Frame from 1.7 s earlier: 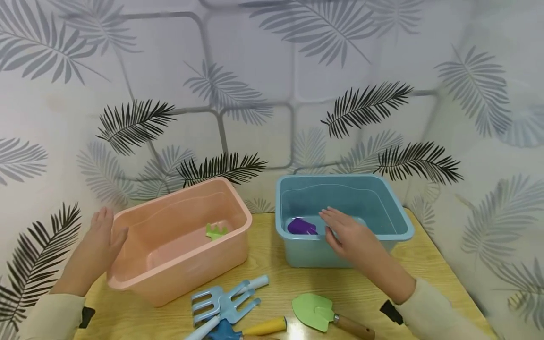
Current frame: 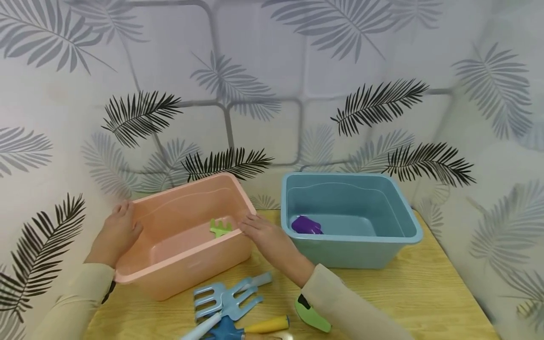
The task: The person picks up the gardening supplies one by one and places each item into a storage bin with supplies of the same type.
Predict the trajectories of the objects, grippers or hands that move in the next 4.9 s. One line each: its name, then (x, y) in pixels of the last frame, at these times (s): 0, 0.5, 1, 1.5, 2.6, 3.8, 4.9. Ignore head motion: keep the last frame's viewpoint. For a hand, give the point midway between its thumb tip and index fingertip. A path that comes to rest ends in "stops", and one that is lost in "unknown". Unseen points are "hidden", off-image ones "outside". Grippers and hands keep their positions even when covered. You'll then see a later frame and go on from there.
pink plastic storage bin: (185, 237) (189, 237) (194, 236) (198, 237) stops
left hand: (149, 208) (154, 206) (164, 201) (171, 200) (177, 199) (317, 240) (316, 242)
right hand: (248, 225) (251, 229) (254, 239) (256, 247) (250, 258) (389, 192) (379, 197)

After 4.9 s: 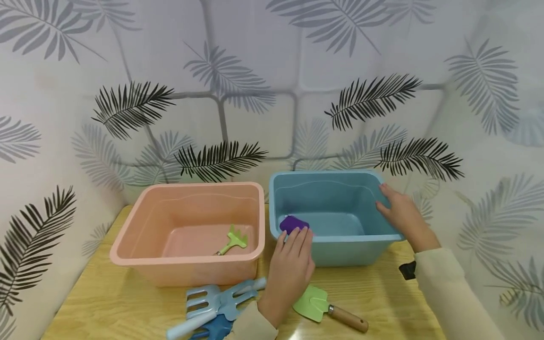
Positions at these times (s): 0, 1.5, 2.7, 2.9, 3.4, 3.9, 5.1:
left hand: (309, 235) (307, 245) (166, 233) (153, 218) (150, 200) (152, 198) (156, 200)
right hand: (371, 192) (368, 197) (364, 252) (343, 267) (329, 282) (327, 293) (321, 297)

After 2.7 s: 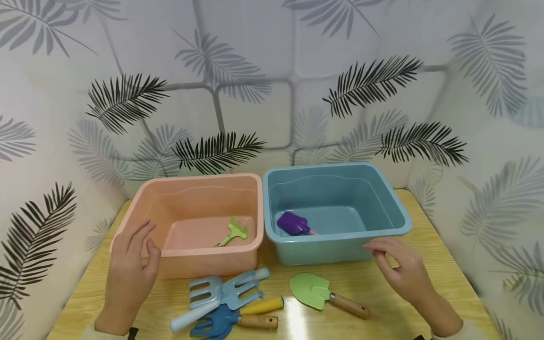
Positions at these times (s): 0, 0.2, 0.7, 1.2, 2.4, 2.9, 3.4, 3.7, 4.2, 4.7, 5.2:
green trowel with wooden handle: (326, 296) (326, 296) (326, 296) (327, 294) (326, 295) (328, 294) (334, 287) (334, 277) (340, 263) (355, 224) (351, 179)
left hand: (164, 227) (150, 213) (149, 195) (151, 193) (155, 194) stops
right hand: (364, 241) (343, 257) (329, 272) (327, 282) (322, 286) (325, 284) (330, 278) (330, 270) (338, 257) (354, 222) (348, 180)

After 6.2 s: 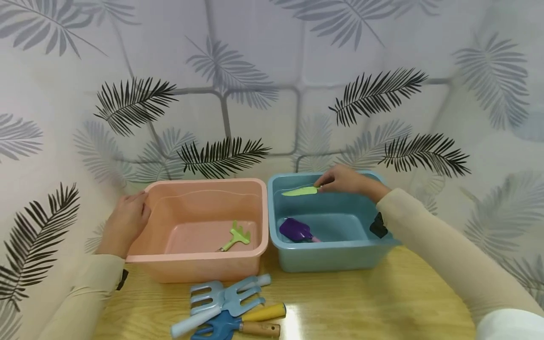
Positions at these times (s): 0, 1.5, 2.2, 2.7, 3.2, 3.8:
green trowel with wooden handle: (315, 190) (313, 226) stops
right hand: (314, 188) (314, 203) (313, 196) (335, 175) (372, 171) (369, 186)

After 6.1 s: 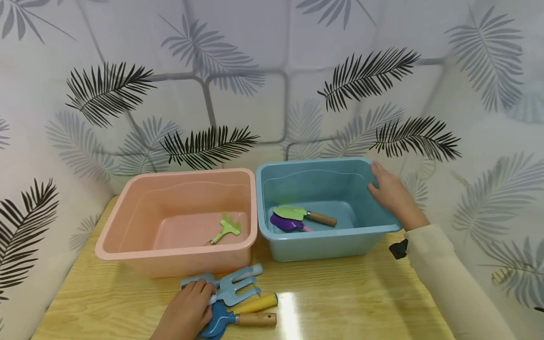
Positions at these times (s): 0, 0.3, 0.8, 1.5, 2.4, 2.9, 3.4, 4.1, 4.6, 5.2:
light blue hand fork with pale handle: (219, 296) (220, 298) (220, 298) (223, 298) (204, 237) (202, 187) (194, 183) (198, 211) (195, 223) (195, 221)
left hand: (218, 289) (220, 291) (225, 292) (228, 292) (210, 239) (210, 192) (201, 186) (196, 208) (199, 221) (199, 221)

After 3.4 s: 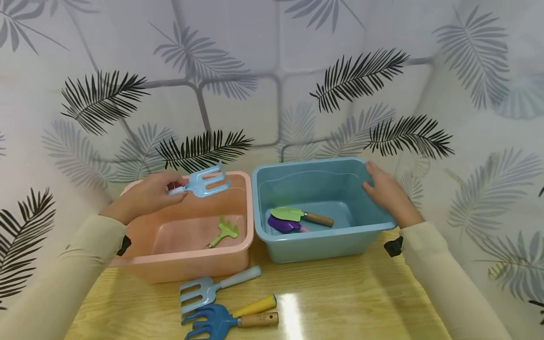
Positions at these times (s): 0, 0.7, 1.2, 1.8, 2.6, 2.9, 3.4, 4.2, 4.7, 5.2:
light blue hand fork with pale handle: (190, 187) (194, 214) (192, 226) (192, 225) (188, 239) stops
left hand: (196, 190) (192, 212) (196, 225) (196, 225) (195, 216) (198, 207) (215, 208) (255, 264) (258, 281) (258, 285)

